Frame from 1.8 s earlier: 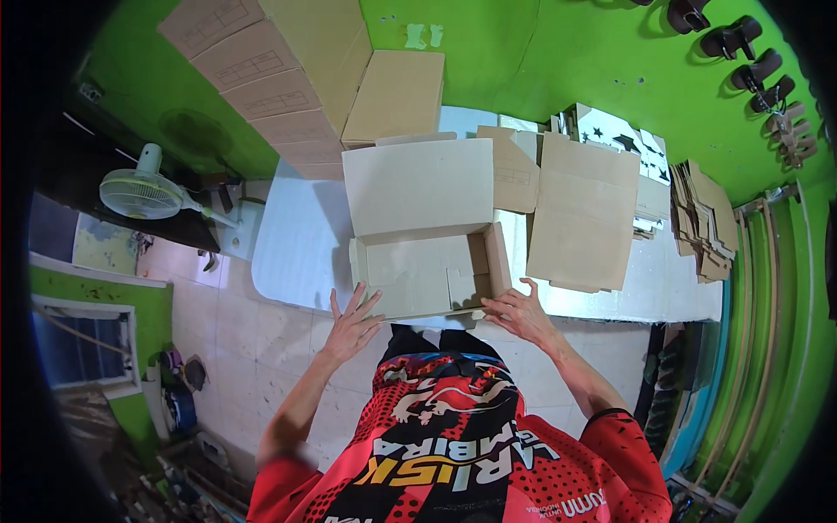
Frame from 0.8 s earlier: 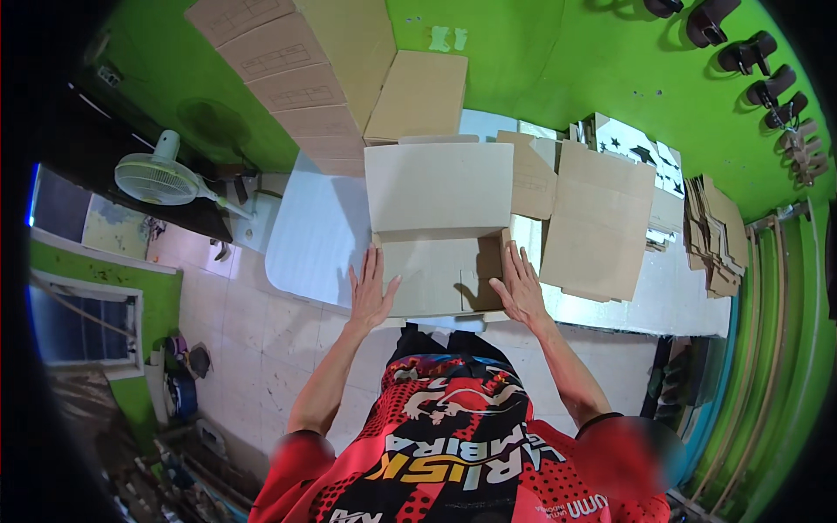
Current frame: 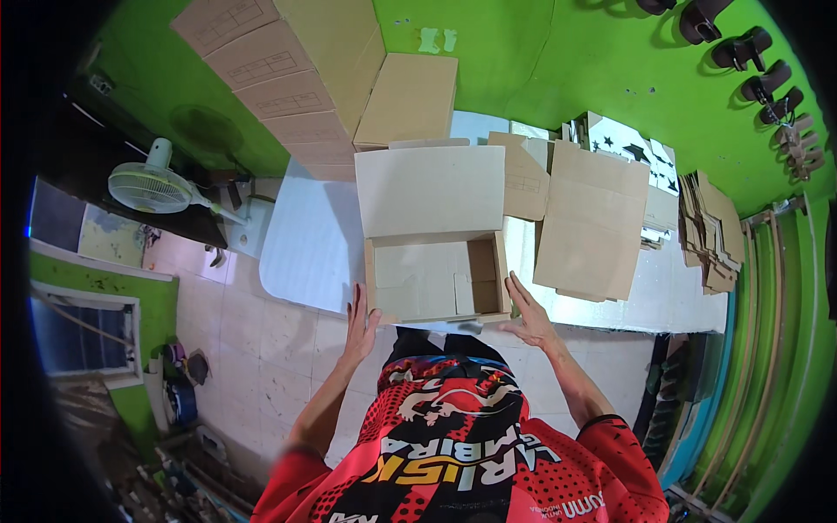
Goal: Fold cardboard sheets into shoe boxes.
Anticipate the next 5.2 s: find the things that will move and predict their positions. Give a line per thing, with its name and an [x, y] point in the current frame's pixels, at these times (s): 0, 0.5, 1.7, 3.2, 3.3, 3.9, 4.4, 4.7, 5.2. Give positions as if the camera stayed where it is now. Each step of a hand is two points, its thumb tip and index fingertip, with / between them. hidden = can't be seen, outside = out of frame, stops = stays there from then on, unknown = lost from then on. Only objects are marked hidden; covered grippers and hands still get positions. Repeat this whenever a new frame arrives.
brown cardboard shoe box: [435, 261] [438, 258] [437, 278] [437, 276] [439, 275] [439, 284] [463, 216] [418, 105] [405, 93]
right hand: [498, 321]/[507, 278] [496, 311]/[509, 279] [520, 261]/[517, 251] [475, 282]/[490, 249] [481, 277]/[497, 246] [475, 355]/[481, 328] [478, 312]/[489, 294] [443, 177]/[465, 149] [443, 147]/[442, 122]

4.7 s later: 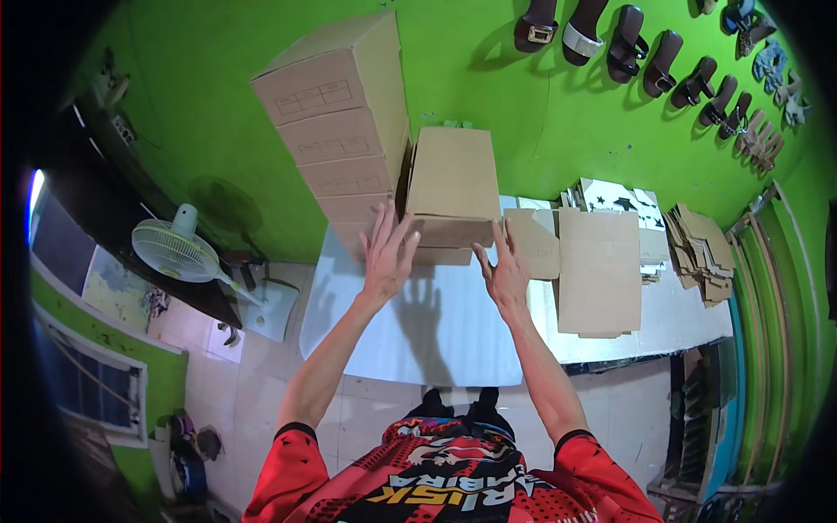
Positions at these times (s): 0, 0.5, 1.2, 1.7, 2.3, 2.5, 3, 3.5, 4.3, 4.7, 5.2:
brown cardboard shoe box: [452, 190] [437, 181] [433, 170] stops
brown foldable cardboard shoe box: [588, 269] [588, 269] [588, 269] [590, 265] [585, 270] [582, 264] [564, 302] [538, 302] [467, 348] [460, 349] [473, 340]
left hand: [417, 242]/[411, 214] [403, 229]/[406, 205] [451, 268]/[462, 241] [502, 314]/[513, 281] [485, 317]/[478, 287] [491, 293]/[468, 275] [520, 291]/[489, 289] [430, 284]/[428, 280] [399, 347]/[397, 338] [385, 340]/[381, 339] [420, 352]/[404, 339]
right hand: [479, 248]/[495, 223] [474, 224]/[472, 203] [497, 235]/[515, 213] [577, 252]/[584, 230] [576, 234]/[579, 220] [580, 241]/[584, 230] [558, 306]/[548, 296] [558, 375]/[526, 365] [472, 368]/[475, 350] [526, 343]/[534, 325] [510, 330]/[513, 298]

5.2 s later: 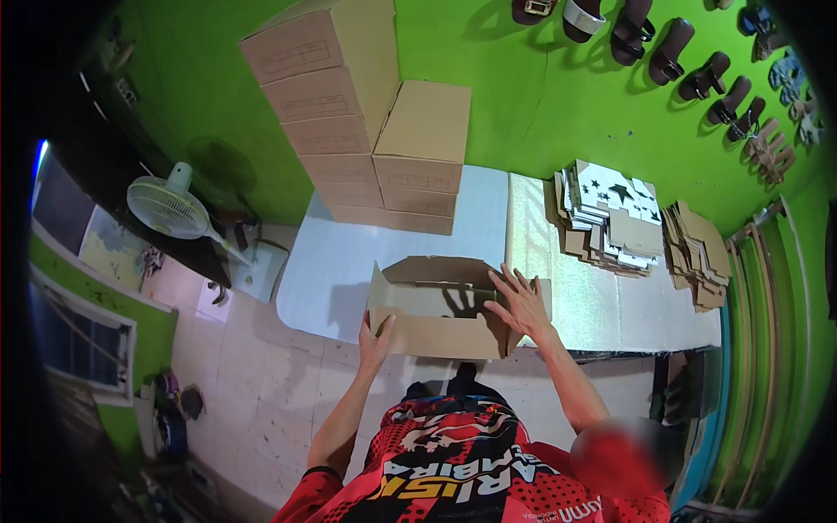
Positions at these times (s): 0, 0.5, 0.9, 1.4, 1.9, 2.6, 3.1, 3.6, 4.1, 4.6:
left hand: [392, 318]/[378, 304] [391, 323]/[367, 296] [394, 326]/[375, 299] [404, 334]/[394, 303] [407, 317]/[406, 291] [418, 307]/[411, 276] [415, 300]/[409, 271] [417, 251]/[400, 236] [440, 324]/[434, 293] [458, 344]/[449, 322]
right hand: [485, 306]/[491, 273] [479, 300]/[488, 263] [458, 305]/[473, 267] [458, 289]/[475, 259] [450, 305]/[457, 280] [432, 333]/[443, 318] [473, 334]/[493, 313] [482, 330]/[484, 310] [471, 321]/[469, 299] [471, 314]/[472, 294]

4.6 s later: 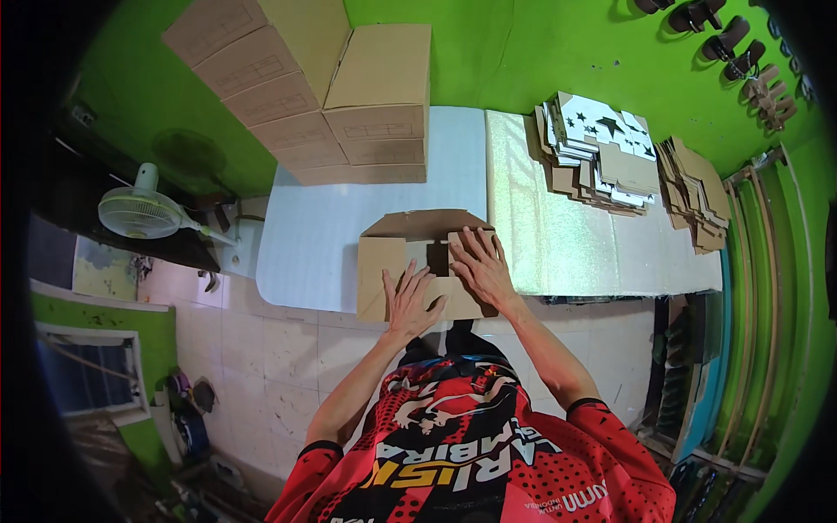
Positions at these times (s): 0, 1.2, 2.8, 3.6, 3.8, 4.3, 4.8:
brown foldable cardboard shoe box: [429, 269] [426, 274] [426, 272] [432, 268] [430, 280] [444, 271] [443, 258]
left hand: [445, 299]/[433, 276] [444, 327]/[436, 292] [447, 324]/[451, 271] [386, 233]/[387, 233] [361, 241]/[369, 254] [350, 253]/[345, 243] [370, 327]/[355, 290]
right hand: [456, 266]/[454, 244] [437, 257]/[447, 224] [452, 252]/[463, 231] [512, 231]/[512, 226] [493, 234]/[496, 241] [539, 247]/[550, 228] [509, 321]/[525, 289]

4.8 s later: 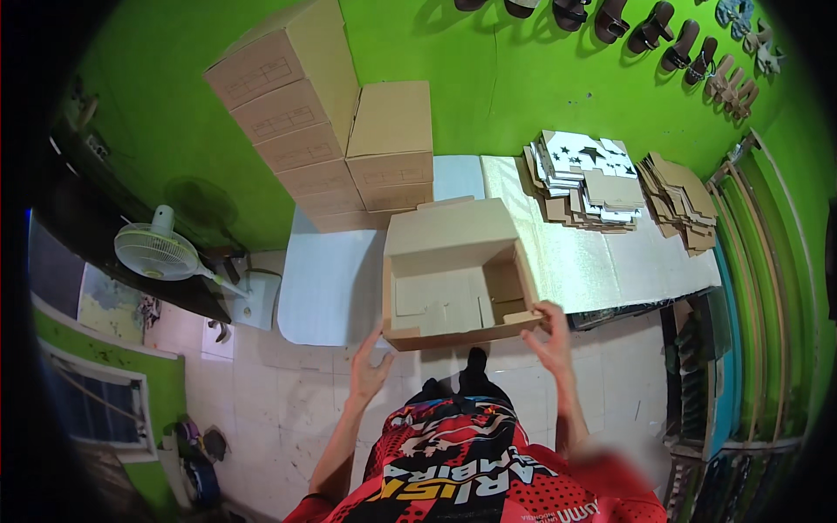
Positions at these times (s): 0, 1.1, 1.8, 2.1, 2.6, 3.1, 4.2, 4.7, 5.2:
brown foldable cardboard shoe box: [458, 285] [456, 296] [454, 294] [449, 290] [448, 294] [448, 291] [442, 291] [434, 297] [434, 310]
left hand: [395, 355]/[379, 320] [391, 272]/[392, 264] [366, 259]/[377, 259] [401, 320]/[372, 293] [430, 346]/[408, 306] [428, 337]/[400, 302] [413, 337]/[414, 316] [391, 316]/[391, 296] [430, 381]/[417, 346]
right hand: [523, 336]/[534, 305] [511, 264]/[503, 262] [528, 242]/[505, 246] [519, 288]/[520, 270] [483, 334]/[485, 298] [485, 328]/[486, 301] [477, 314]/[477, 288] [488, 317]/[492, 292] [468, 369]/[461, 345]

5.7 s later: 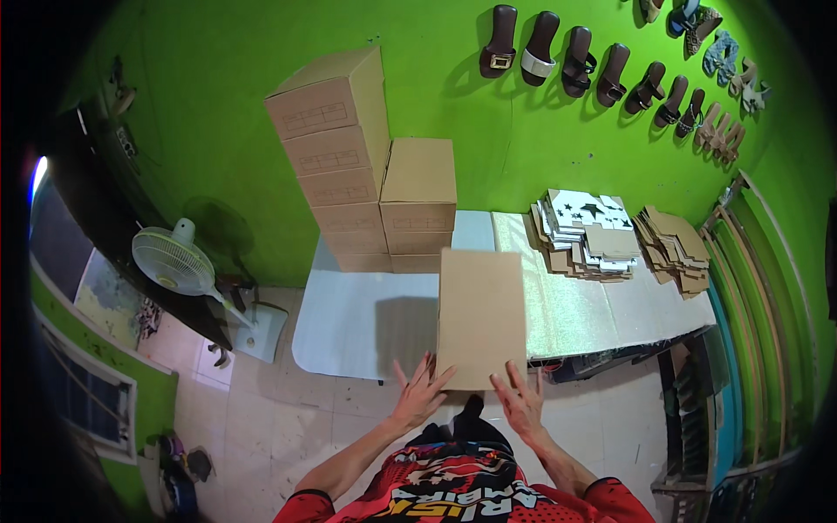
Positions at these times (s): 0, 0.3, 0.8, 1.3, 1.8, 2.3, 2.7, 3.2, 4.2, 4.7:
brown foldable cardboard shoe box: [480, 319] [466, 200] [418, 160] stops
left hand: [445, 395]/[453, 366] [428, 291]/[434, 255] [394, 216]/[395, 174] [385, 208]/[393, 170] [390, 266]/[376, 235] [405, 370]/[402, 368] [445, 407]/[442, 414] [469, 442]/[465, 436] [599, 351]/[594, 338] [568, 290]/[554, 278]
right hand: [499, 391]/[493, 375] [491, 288]/[484, 266] [444, 199]/[445, 167] [442, 191]/[438, 164] [455, 217]/[463, 192] [498, 320]/[499, 318] [518, 353]/[517, 352] [546, 380]/[542, 368] [640, 329]/[643, 312] [619, 287]/[621, 273]

